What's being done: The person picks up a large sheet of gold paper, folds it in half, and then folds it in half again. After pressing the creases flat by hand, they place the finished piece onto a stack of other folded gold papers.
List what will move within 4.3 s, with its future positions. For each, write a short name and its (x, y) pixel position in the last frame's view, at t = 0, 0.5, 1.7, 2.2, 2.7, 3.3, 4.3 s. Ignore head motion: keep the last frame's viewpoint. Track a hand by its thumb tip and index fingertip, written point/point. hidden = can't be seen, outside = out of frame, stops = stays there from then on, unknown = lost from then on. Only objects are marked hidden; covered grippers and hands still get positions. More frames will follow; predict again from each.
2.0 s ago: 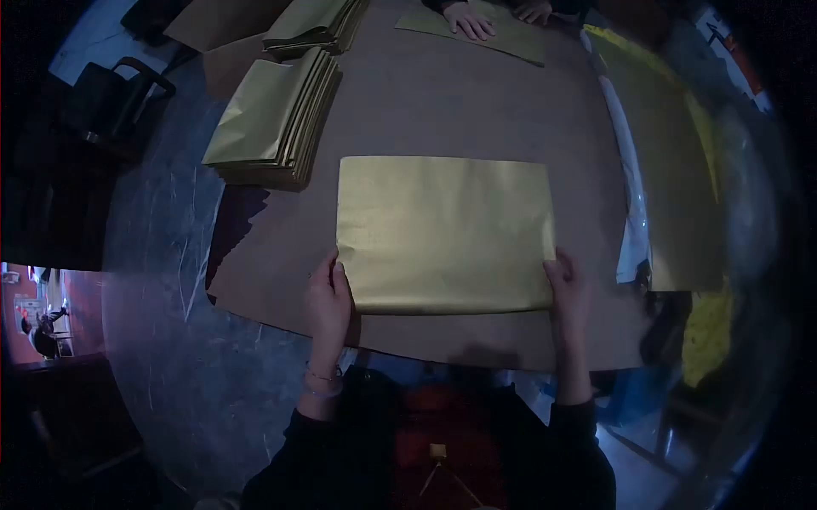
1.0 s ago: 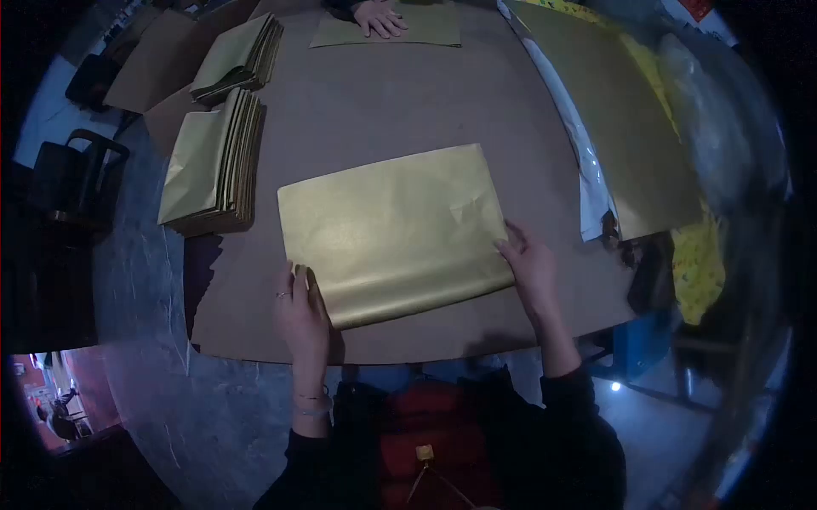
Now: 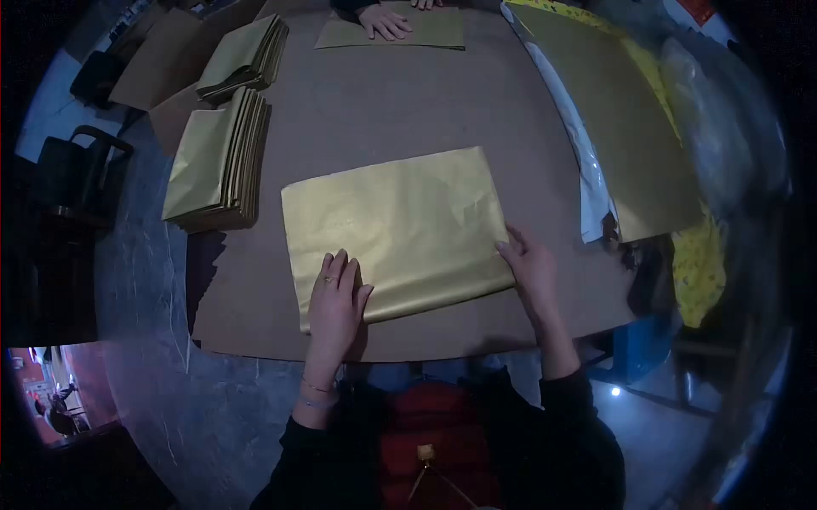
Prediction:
right hand: (500, 247)/(509, 226) (501, 250)/(510, 221) (502, 248)/(509, 224) (505, 248)/(509, 229) (507, 248)/(506, 231) (472, 223)/(476, 195) (481, 217)/(487, 192)

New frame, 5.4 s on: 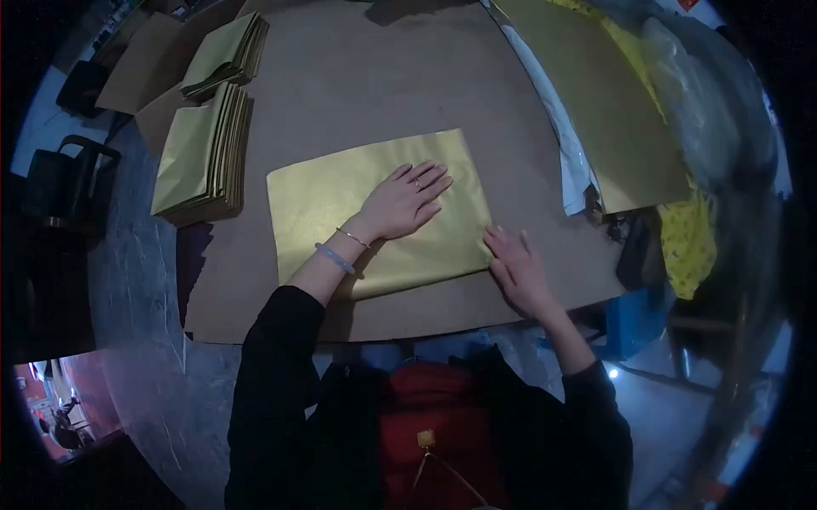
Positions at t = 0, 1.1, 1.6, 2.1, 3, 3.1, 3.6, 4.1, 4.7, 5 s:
right hand: (495, 260)/(493, 233) (498, 266)/(518, 267) (456, 210)/(459, 179) (459, 159)/(465, 132) (451, 191)/(458, 165) (453, 189)/(458, 163) (449, 189)/(459, 159) (328, 266)/(333, 222) (519, 227)/(512, 220) (498, 244)/(507, 252)

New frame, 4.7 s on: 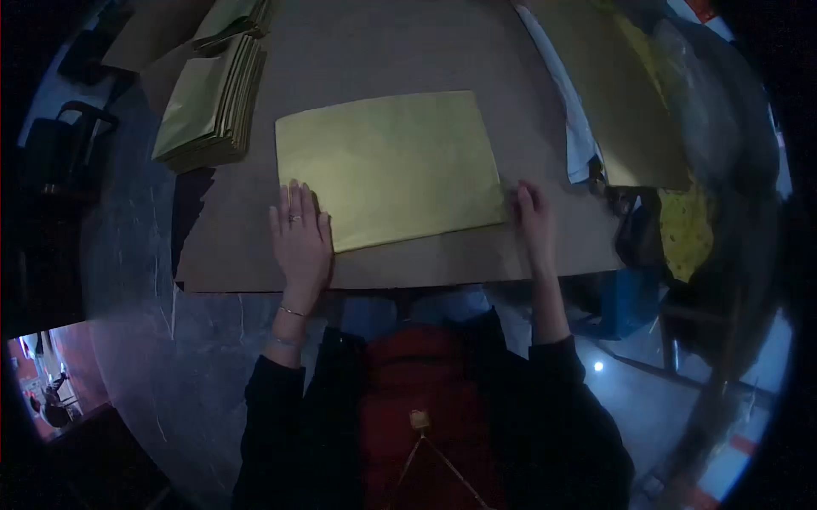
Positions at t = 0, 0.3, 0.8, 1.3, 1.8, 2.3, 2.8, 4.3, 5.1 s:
folded gold paper: (391, 170) (388, 172) (384, 169) (337, 169) (323, 175) stops
left hand: (327, 216)/(308, 186) (427, 261)/(415, 221) (431, 267)/(423, 224) (390, 281)/(386, 249) (349, 301)/(349, 282) (304, 271)/(282, 251) (300, 271)/(282, 252) (301, 263)/(292, 253) (303, 269)/(292, 257)
right hand: (527, 188)/(520, 183) (507, 203)/(514, 214) (475, 207)/(471, 199) (353, 229)/(334, 178) (324, 252)/(294, 219) (321, 255)/(294, 227) (314, 263)/(293, 227) (315, 263)/(296, 225) (293, 204)/(279, 178)

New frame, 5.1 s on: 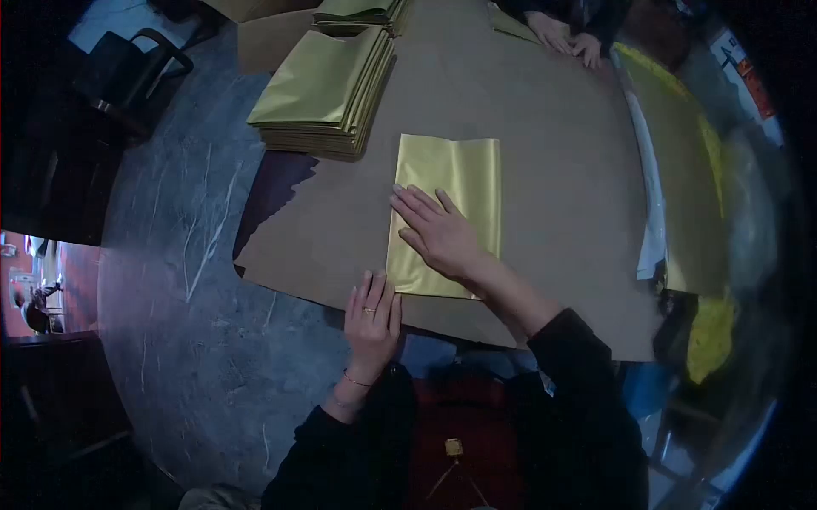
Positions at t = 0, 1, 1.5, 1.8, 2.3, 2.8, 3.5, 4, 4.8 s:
left hand: (396, 300)/(388, 285) (405, 284)/(403, 272) (450, 283)/(423, 241) (465, 293)/(421, 242) (474, 294)/(423, 241) (475, 292)/(424, 241) (448, 297)/(440, 249) (447, 286)/(440, 248) (446, 287)/(431, 249)
right hand: (405, 232)/(395, 200) (405, 266)/(391, 222) (429, 237)/(431, 194) (446, 258)/(438, 216) (486, 122)/(476, 107) (486, 271)/(473, 232) (495, 317)/(491, 294) (480, 330)/(476, 298) (504, 213)/(503, 181)

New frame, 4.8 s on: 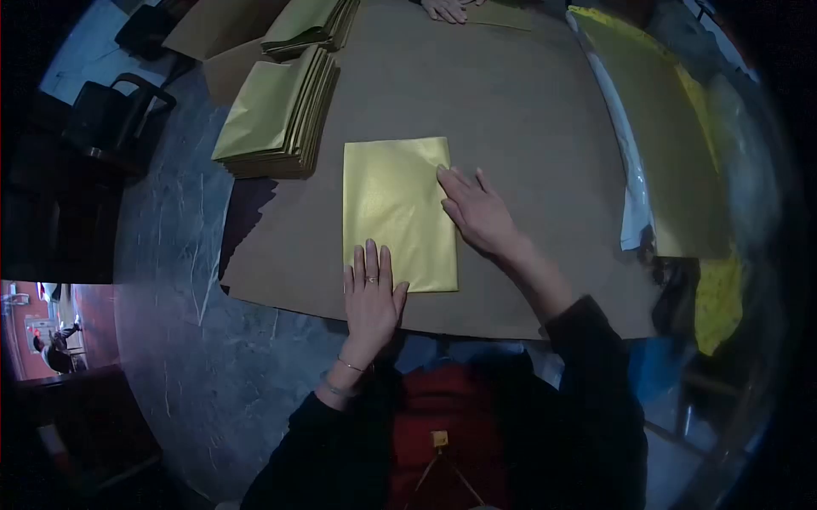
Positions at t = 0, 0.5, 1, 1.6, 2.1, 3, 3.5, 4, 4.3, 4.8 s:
folded gold paper: (400, 214) (394, 216) (393, 219) (419, 217) (386, 195) (256, 104) (250, 109) (258, 103) stops
left hand: (403, 283)/(382, 248) (370, 276)/(338, 269) (354, 259)/(345, 264) (366, 306)/(368, 303) (377, 242)/(385, 230) (239, 139)/(239, 134) (243, 142)/(242, 135) (230, 151)/(221, 160) (460, 113)/(446, 106) (662, 227)/(668, 225)
right hand: (448, 204)/(444, 171) (488, 240)/(476, 234) (466, 266)/(456, 261) (469, 259)/(458, 260) (474, 280)/(460, 279) (462, 292)/(456, 288) (463, 293)/(457, 290) (484, 298)/(476, 288) (633, 269)/(638, 262) (668, 257)/(671, 245)

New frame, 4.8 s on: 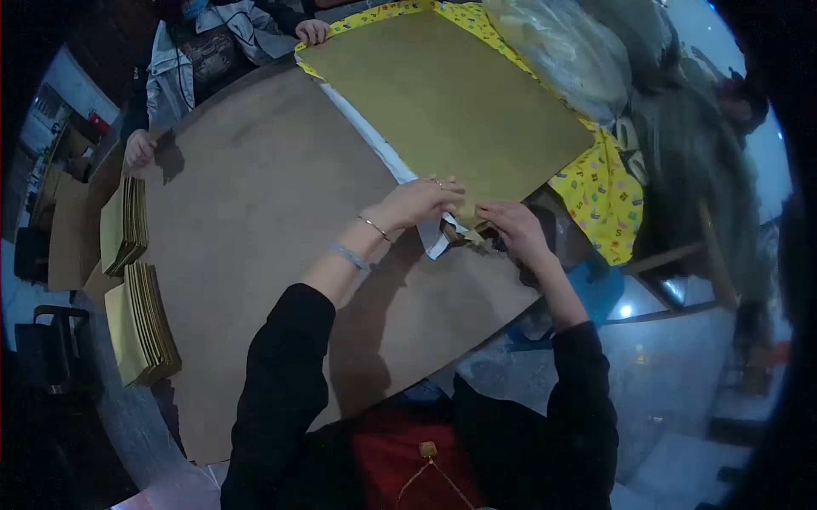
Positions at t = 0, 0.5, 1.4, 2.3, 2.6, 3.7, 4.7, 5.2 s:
large gold paper sheet: (447, 108) (444, 104) (442, 105) (445, 104) (444, 104) (437, 98) (447, 116) (325, 274)
left hand: (453, 211)/(463, 199) (453, 216)/(459, 202) (457, 190)/(451, 188) (451, 196)/(456, 192) (464, 203)/(464, 197) (464, 190)/(456, 193) (415, 226)/(427, 220) (244, 421)/(243, 419)
right hand: (488, 226)/(483, 212) (489, 220)/(488, 214) (490, 223)/(489, 216) (488, 212)/(493, 213) (492, 198)/(495, 200) (485, 205)/(500, 202) (553, 207)/(586, 180) (481, 325)/(473, 315)

